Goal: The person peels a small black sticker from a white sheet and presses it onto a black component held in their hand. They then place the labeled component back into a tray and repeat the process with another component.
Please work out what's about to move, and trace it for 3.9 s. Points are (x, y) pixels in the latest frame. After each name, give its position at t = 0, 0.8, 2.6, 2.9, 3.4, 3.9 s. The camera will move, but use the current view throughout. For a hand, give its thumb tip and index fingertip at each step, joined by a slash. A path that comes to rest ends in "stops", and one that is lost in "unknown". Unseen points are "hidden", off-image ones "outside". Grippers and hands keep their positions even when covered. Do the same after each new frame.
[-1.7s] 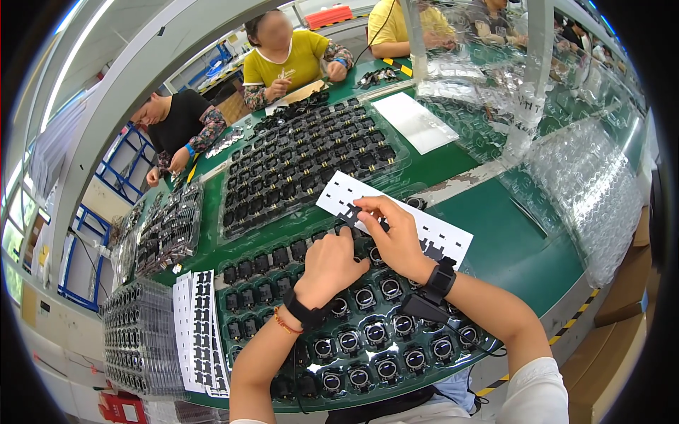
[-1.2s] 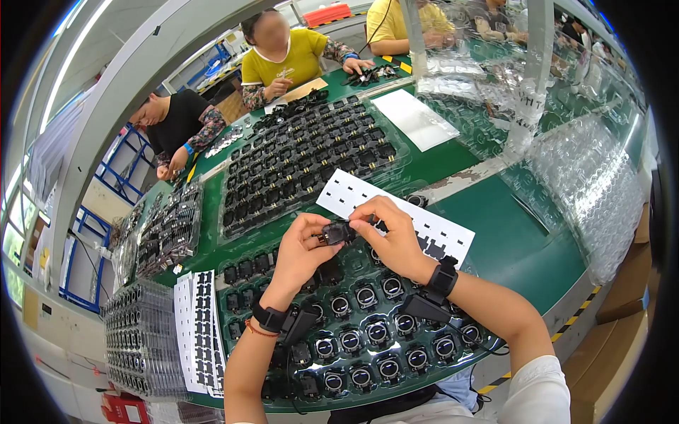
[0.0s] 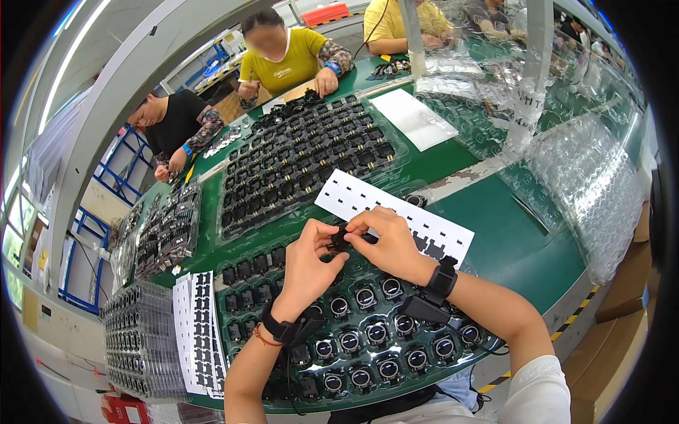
white sticker sheet: (395, 218) (395, 218) (352, 239) (349, 238) (348, 239) (332, 262)
black plastic component: (339, 240) (338, 247) (334, 278) hidden hidden hidden
small black sticker: hidden (369, 216) (332, 248) stops
left hand: (347, 254)/(335, 232) (341, 246)/(337, 230) (330, 260)/(318, 241) (336, 261)/(331, 243) (341, 258)/(334, 242) (312, 270)/(309, 260)
right hand: (350, 238)/(354, 229) (377, 220)/(380, 190) (344, 260)/(345, 252) (343, 257)/(346, 253) (345, 251)/(347, 251) (346, 249)/(346, 244)

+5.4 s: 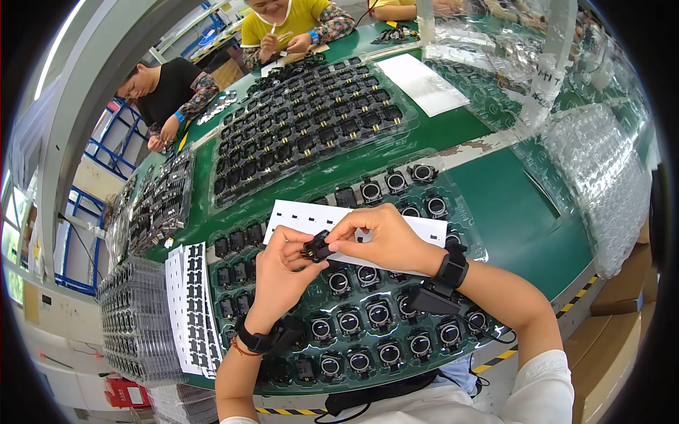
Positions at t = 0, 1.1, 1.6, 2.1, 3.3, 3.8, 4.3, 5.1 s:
white sticker sheet: (355, 231) (355, 231) (353, 235) (323, 226) (322, 219) stops
black plastic component: (317, 248) (319, 250) (311, 290) (312, 296) stops
small black sticker: hidden (347, 247) (347, 245) (334, 244) (332, 229) (330, 226) stops
left hand: (325, 263)/(307, 240) (319, 263)/(305, 245) (307, 290)/(303, 279) (329, 269)/(328, 259) (336, 246)/(332, 229) (337, 242)/(328, 218) (335, 239)/(322, 214) (333, 235)/(320, 207)
right hand: (336, 248)/(331, 241) (346, 235)/(347, 213) (365, 221)/(354, 202) (354, 211)/(348, 201) (341, 237)/(344, 231) (342, 236)/(347, 232) (341, 234)/(346, 229) (343, 230)/(346, 228)

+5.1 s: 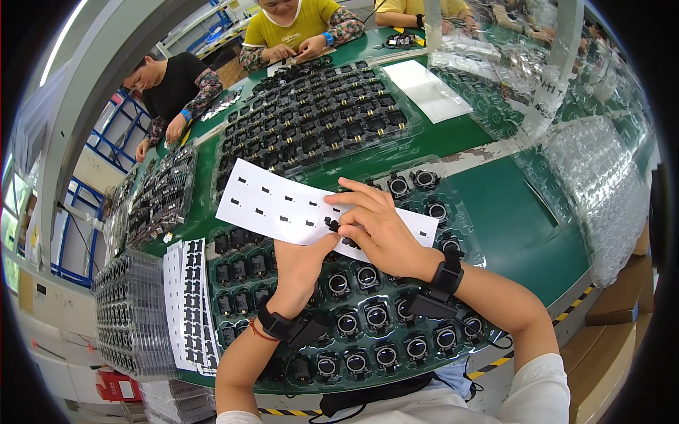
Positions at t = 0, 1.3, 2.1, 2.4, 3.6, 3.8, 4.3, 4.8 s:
white sticker sheet: (324, 215) (319, 210) (357, 204) (357, 204) (357, 204) (357, 204) (357, 204) (336, 195)
black plastic component: (337, 283) (337, 283) (337, 283) (325, 242) (334, 240) (333, 243) (332, 269) (335, 285)
small black sticker: (332, 224) (348, 200) (343, 212) (340, 210) (335, 233) (335, 240) hidden hidden
left hand: (336, 235)/(323, 207) (332, 231)/(323, 212) (346, 279)/(331, 269) (328, 259)/(314, 231) (339, 256)/(322, 238) (334, 256)/(321, 242) (331, 267)/(323, 253) (333, 286)/(327, 267)
right hand: (345, 230)/(349, 229) (359, 209)/(361, 204) (357, 213)/(353, 202) (354, 214)/(353, 206) (343, 241)/(345, 227) (347, 240)/(351, 217) (370, 218)/(370, 193) (378, 201)/(363, 186)

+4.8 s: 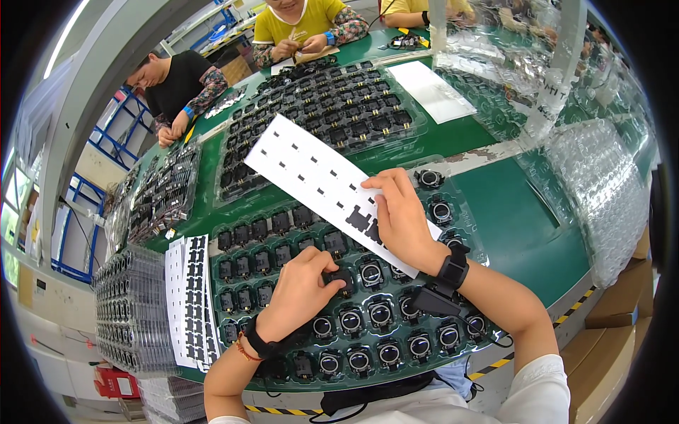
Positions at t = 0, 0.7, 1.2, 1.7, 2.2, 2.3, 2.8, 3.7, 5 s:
white sticker sheet: (342, 193) (311, 201) (316, 200) (316, 199) (361, 200) stops
black plastic component: (371, 273) (371, 273) (371, 273) (371, 273) (371, 273) (371, 273) (359, 249) (335, 228) (368, 270)
small black sticker: (359, 219) (341, 221) (339, 224) (342, 220) (354, 195) (354, 190) (347, 200) (339, 222) hidden
small black sticker: (375, 232) hidden hidden (357, 240) hidden hidden hidden hidden (380, 230)
left hand: (337, 283)/(331, 265) (336, 238)/(337, 229) (341, 239)/(337, 223) (338, 236)/(334, 221) (368, 267)/(356, 246) (377, 273)/(365, 250) (359, 270)/(356, 236) (342, 246)/(327, 222) (368, 275)/(369, 255)
right hand: (383, 200)/(369, 184) (351, 239)/(348, 223) (352, 237)/(353, 232) (355, 224)/(353, 221) (368, 204)/(366, 190) (366, 202)/(364, 185) (365, 203)/(362, 194) (350, 231)/(351, 223) (382, 202)/(374, 186)

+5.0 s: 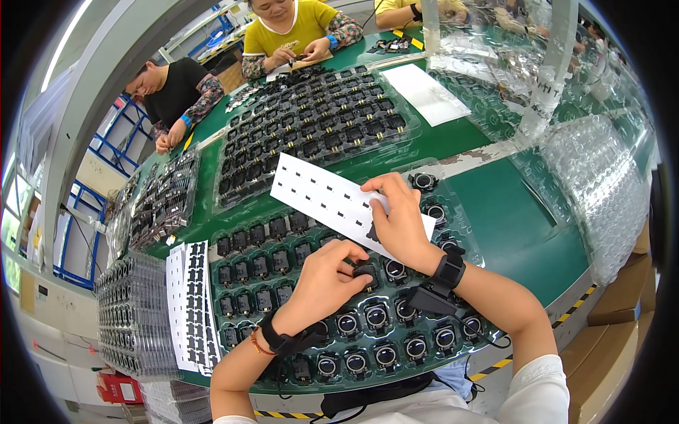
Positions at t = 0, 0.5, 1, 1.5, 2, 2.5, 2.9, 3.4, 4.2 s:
white sticker sheet: (350, 207) (334, 190) (312, 194) (302, 198) (305, 211) (309, 220) (308, 223) stops
small black sticker: (375, 233) (372, 228) (361, 234) (337, 230) (333, 226) (333, 227) stops
left hand: (364, 278)/(365, 258) (364, 273)/(363, 254) (353, 247)/(353, 237) (330, 236)/(331, 232) (333, 241)/(330, 226) (332, 242)/(328, 224) (332, 241)/(330, 228) (329, 242)/(327, 227) (324, 244)/(324, 230)
right hand: (377, 206)/(368, 190) (384, 191)/(375, 185) (367, 206)/(362, 200) (341, 246)/(345, 235) (344, 241)/(348, 234) (343, 240)/(348, 235) (343, 240)/(348, 235) (342, 243)/(347, 237) (346, 235)/(350, 231)

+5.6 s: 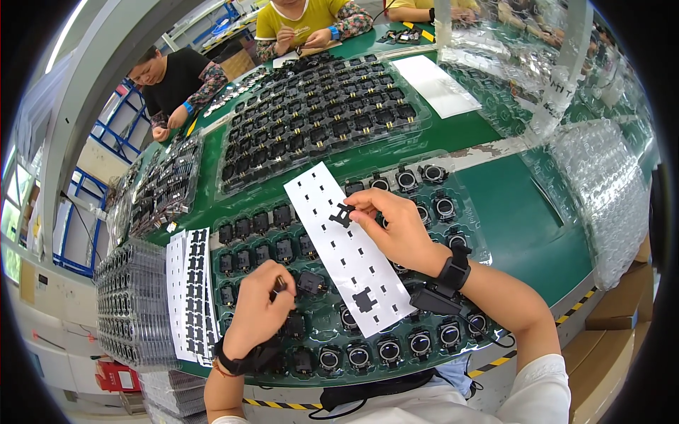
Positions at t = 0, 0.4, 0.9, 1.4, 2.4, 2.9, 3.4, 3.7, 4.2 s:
black plastic component: (282, 284) (291, 279) (294, 278) (296, 273) (301, 244) (321, 238) (331, 219) (335, 219) (339, 222)
left hand: (300, 299)/(292, 286) (300, 280)/(289, 275) (299, 279)/(291, 273) (305, 274)/(295, 267) (313, 230)/(313, 226) (316, 225)/(319, 231) (315, 214)/(331, 203) (320, 216)/(337, 203) (325, 223)/(340, 206)
right hand: (354, 217)/(350, 200) (353, 219)/(349, 202) (353, 220)/(348, 205) (352, 220)/(348, 206) (361, 206)/(361, 198) (356, 213)/(354, 206) (352, 222)/(350, 214) stops

